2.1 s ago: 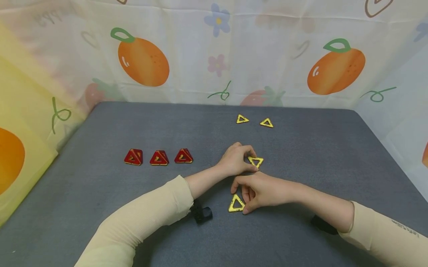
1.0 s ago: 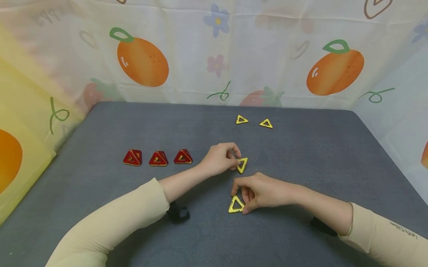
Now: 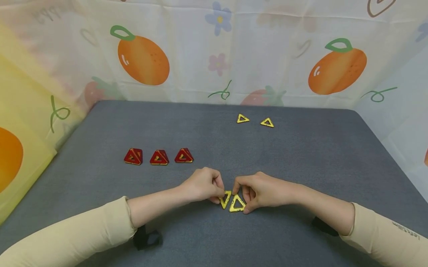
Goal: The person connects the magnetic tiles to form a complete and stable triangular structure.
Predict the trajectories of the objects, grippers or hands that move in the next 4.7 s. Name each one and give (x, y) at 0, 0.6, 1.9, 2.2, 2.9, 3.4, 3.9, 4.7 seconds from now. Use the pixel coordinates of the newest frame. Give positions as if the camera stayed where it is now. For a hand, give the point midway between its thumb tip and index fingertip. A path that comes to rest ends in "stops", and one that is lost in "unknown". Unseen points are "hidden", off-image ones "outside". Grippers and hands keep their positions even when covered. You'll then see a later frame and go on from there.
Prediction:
left hand: (219, 193) (224, 195) (227, 198) stops
right hand: (235, 204) (235, 202) (233, 198) (234, 191) (242, 120) (236, 115) (235, 116) (238, 119)

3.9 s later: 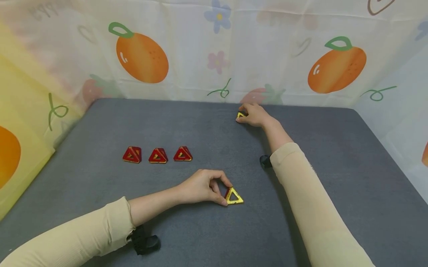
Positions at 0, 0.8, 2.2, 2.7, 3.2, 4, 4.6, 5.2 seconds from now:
yellow and red triangular magnetic tile: (241, 116) (242, 118) (242, 157) (243, 182) (240, 190) (236, 192) stops
right hand: (234, 115) (237, 118) (236, 154) (238, 179) (236, 187) (231, 194) stops

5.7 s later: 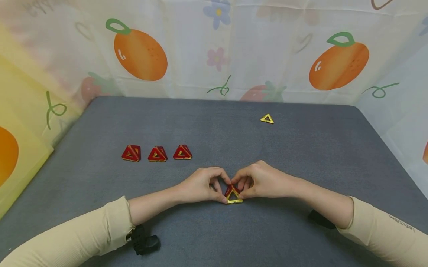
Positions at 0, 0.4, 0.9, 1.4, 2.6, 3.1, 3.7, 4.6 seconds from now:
yellow and red triangular magnetic tile: (267, 119) (267, 119) (267, 119) hidden (266, 118) (266, 118) (269, 119) (256, 122)
right hand: (231, 190) (233, 189) (247, 145) (256, 114) (263, 116) (263, 118) (264, 117) (254, 122)

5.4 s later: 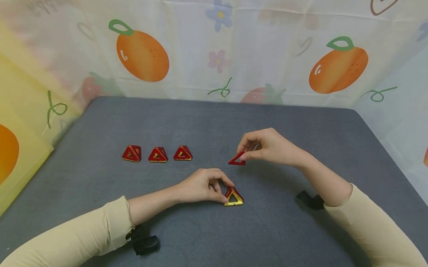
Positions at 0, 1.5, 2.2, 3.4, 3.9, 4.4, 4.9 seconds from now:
yellow and red triangular magnetic tile: (238, 159) (232, 199) stops
right hand: (236, 158) (233, 197) stops

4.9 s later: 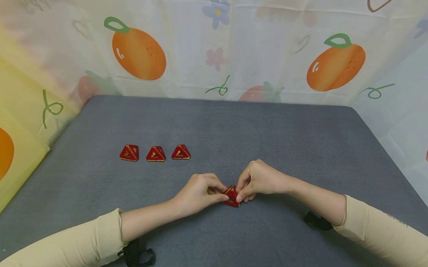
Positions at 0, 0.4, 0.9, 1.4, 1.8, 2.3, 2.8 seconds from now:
yellow and red triangular magnetic tile: (232, 200) (232, 200) (230, 197) (225, 193) (224, 191) (218, 179) hidden
yellow and red triangular magnetic tile: (228, 192) (228, 192) (226, 190) (222, 187) (221, 186) (215, 174) hidden
yellow and red triangular magnetic tile: (235, 191) (235, 191) (232, 189) (229, 189) (227, 185) (220, 173) hidden
yellow and red triangular magnetic tile: (231, 199) (231, 199) (229, 196) (224, 192) (223, 189) (218, 177) hidden
left hand: (225, 196) (226, 195) (223, 190) (219, 187) (216, 186) (213, 175) unknown
right hand: (232, 199) (232, 200) (229, 196) (229, 189) (223, 185) (217, 175) unknown

